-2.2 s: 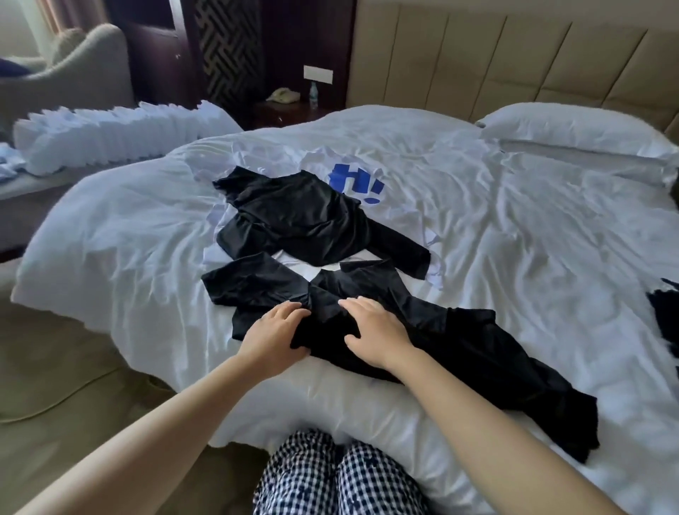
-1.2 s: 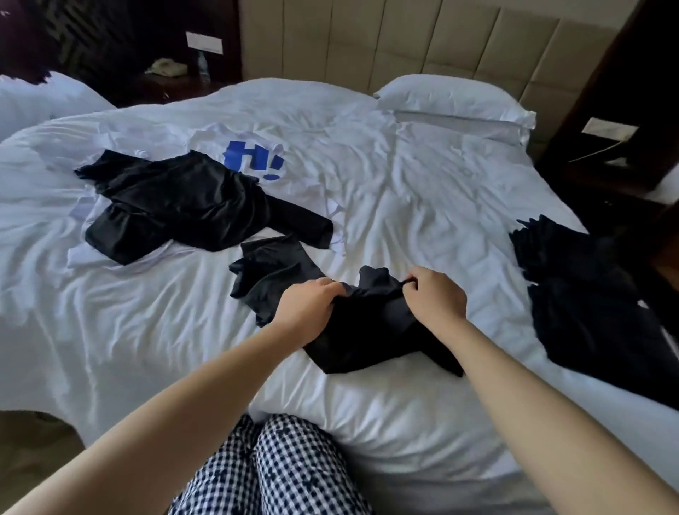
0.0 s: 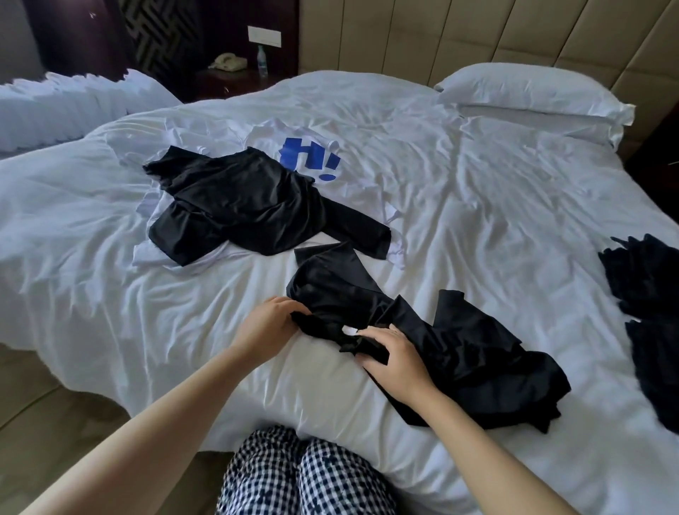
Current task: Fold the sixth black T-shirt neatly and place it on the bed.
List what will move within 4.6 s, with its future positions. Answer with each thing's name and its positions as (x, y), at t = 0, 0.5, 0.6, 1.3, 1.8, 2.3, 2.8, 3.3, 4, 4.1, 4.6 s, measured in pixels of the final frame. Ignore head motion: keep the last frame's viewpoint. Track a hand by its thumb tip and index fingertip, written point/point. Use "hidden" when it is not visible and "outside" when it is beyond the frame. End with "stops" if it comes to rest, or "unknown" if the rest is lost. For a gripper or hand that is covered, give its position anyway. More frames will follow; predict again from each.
black T-shirt with Tigger print: (430, 348) (423, 373) (420, 378) (408, 375) (427, 369) (473, 328) (534, 300) (492, 250) (547, 110) (532, 151) (477, 273)
left hand: (292, 320)/(309, 312) (314, 324)/(318, 327) (323, 320)/(327, 325) (315, 361)/(316, 352) (317, 298)/(320, 303) (412, 177)/(418, 179) (533, 42)/(529, 64) (508, 71)/(502, 86) outside (531, 30)/(516, 40) (425, 321)/(418, 315)
right hand: (356, 354)/(352, 335) (391, 341)/(410, 369) (400, 345)/(414, 367) (446, 364)/(446, 359) (479, 332)/(498, 339) (617, 277)/(627, 260) outside (641, 94)/(628, 102) outside outside (588, 356)/(582, 355)

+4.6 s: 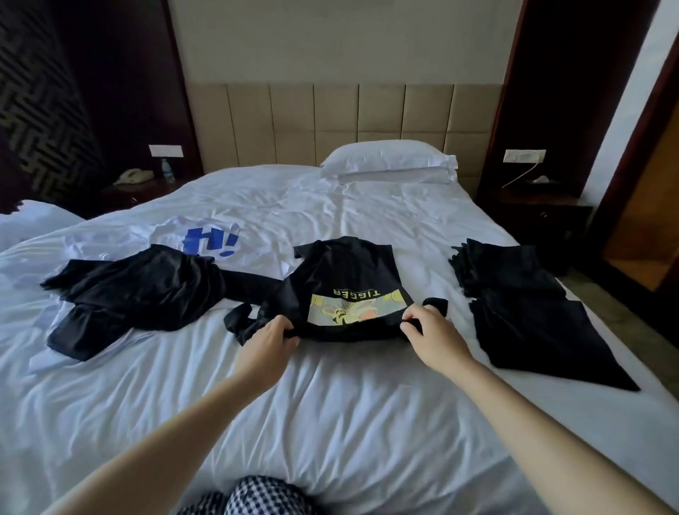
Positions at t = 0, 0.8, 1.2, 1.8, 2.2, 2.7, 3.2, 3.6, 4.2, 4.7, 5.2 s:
black T-shirt with Tigger print: (348, 292) (350, 337) (347, 335) (347, 335) (350, 335) (317, 323) (302, 315) (296, 318) (330, 337) stops
left hand: (294, 334)/(289, 332) (286, 448)/(289, 442) (260, 375)/(269, 380) (238, 315)/(228, 294) (251, 311)/(244, 325) (162, 298)/(160, 292) (162, 319)/(150, 319) (138, 343)/(140, 330) (184, 362)/(178, 345) (318, 376)/(323, 359) (449, 402)/(451, 382)
right hand: (405, 323)/(404, 324) (438, 442)/(421, 444) (358, 363)/(353, 372) (268, 300)/(259, 301) (269, 328)/(258, 322) (206, 285)/(213, 277) (183, 294)/(177, 285) (187, 305)/(179, 299) (228, 348)/(222, 337) (372, 352)/(362, 347) (463, 368)/(439, 362)

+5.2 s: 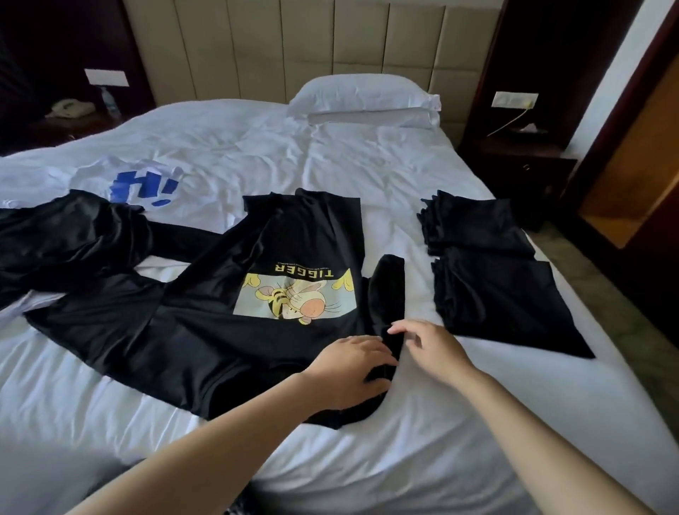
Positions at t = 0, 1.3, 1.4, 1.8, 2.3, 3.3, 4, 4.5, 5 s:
black T-shirt with Tigger print: (271, 303) (253, 297) (255, 301) (249, 299) (222, 291) (191, 294) (188, 315) (194, 310) (187, 348)
left hand: (390, 379)/(397, 355) (340, 290)/(340, 292) (323, 287)/(327, 288) (315, 319)/(313, 317) (223, 300)/(204, 321) (109, 364)/(75, 378) (146, 390)/(155, 360) (140, 370)/(153, 356) (126, 420)/(137, 412)
right hand: (412, 339)/(387, 332) (367, 301)/(357, 296) (373, 308)/(360, 303) (395, 291)/(380, 289) (196, 218)/(185, 221) (63, 321)/(35, 321) (192, 397)/(208, 376) (244, 383)/(223, 369) (255, 435)/(235, 456)

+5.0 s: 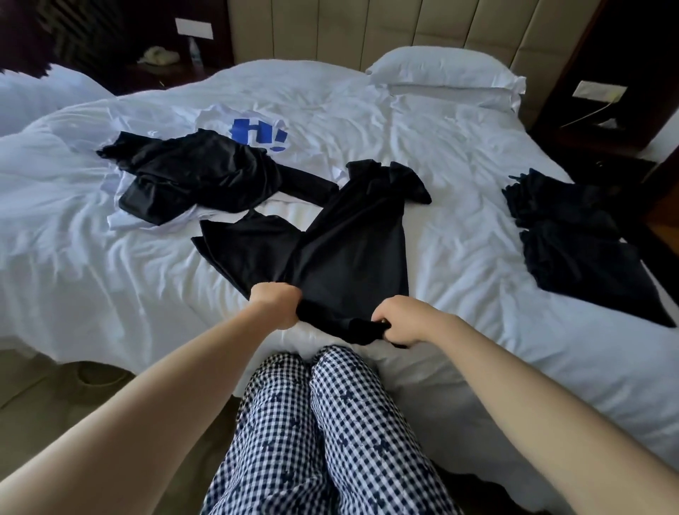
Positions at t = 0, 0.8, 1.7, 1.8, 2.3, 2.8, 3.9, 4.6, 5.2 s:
black T-shirt with Tigger print: (339, 260) (355, 274) (361, 258) (362, 254) (351, 238) (354, 252) (356, 267) (350, 267) (365, 272)
left hand: (288, 306)/(291, 305) (358, 225)/(362, 230) (379, 207)/(377, 196) (381, 204)/(376, 197) (334, 180)/(331, 177) (327, 194)/(332, 189) (234, 246)/(222, 239) (241, 233)/(237, 245) (351, 240)/(348, 252)
right hand: (398, 329)/(386, 339) (413, 221)/(401, 216) (420, 197)/(409, 197) (420, 180)/(413, 182) (367, 135)/(361, 137) (343, 177)/(348, 164) (275, 274)/(265, 255) (277, 278)/(267, 257) (395, 303)/(377, 293)

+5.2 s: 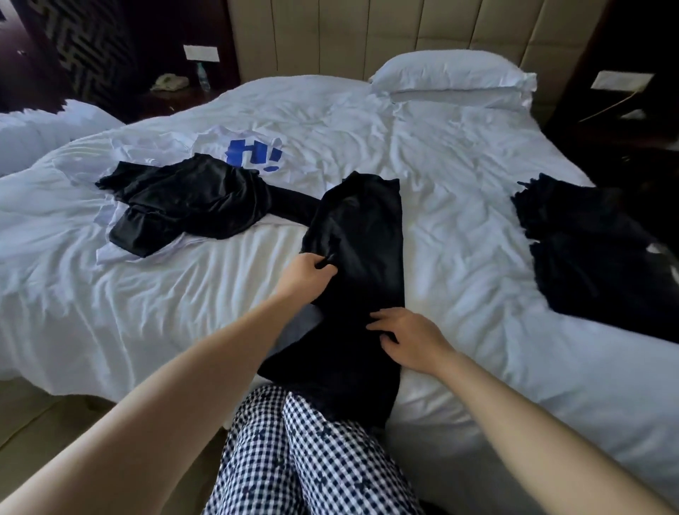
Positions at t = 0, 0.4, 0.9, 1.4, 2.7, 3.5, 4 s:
black T-shirt with Tigger print: (355, 297) (349, 297) (349, 297) (349, 297) (350, 265) (352, 264) (351, 259)
left hand: (332, 268)/(329, 281) (349, 295)/(350, 304) (284, 350)/(294, 337) (275, 391)/(282, 359) (297, 233)/(295, 248) (307, 248)/(292, 246) (310, 306)/(298, 280)
right hand: (383, 335)/(364, 323) (414, 311)/(407, 313) (365, 352)/(358, 345) (381, 396)/(357, 366) (407, 244)/(400, 264) (397, 261)/(409, 247) (389, 319)/(388, 288)

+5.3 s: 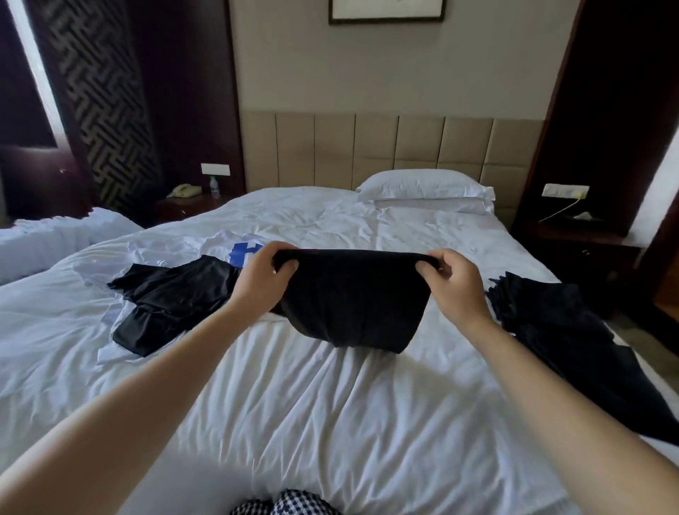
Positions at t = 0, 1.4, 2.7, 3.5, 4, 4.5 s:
black T-shirt with Tigger print: (355, 297) (402, 243) (381, 406) (383, 397) (416, 379) (571, 350)
left hand: (292, 262)/(296, 252) (337, 173)/(341, 181) (335, 338)/(333, 343) (339, 366)/(337, 346) (379, 348)/(382, 325) (524, 313)/(522, 288)
right hand: (420, 262)/(419, 260) (482, 169)/(491, 167) (432, 346)/(433, 350) (433, 376)/(436, 356) (481, 378)/(471, 343) (656, 349)/(644, 313)

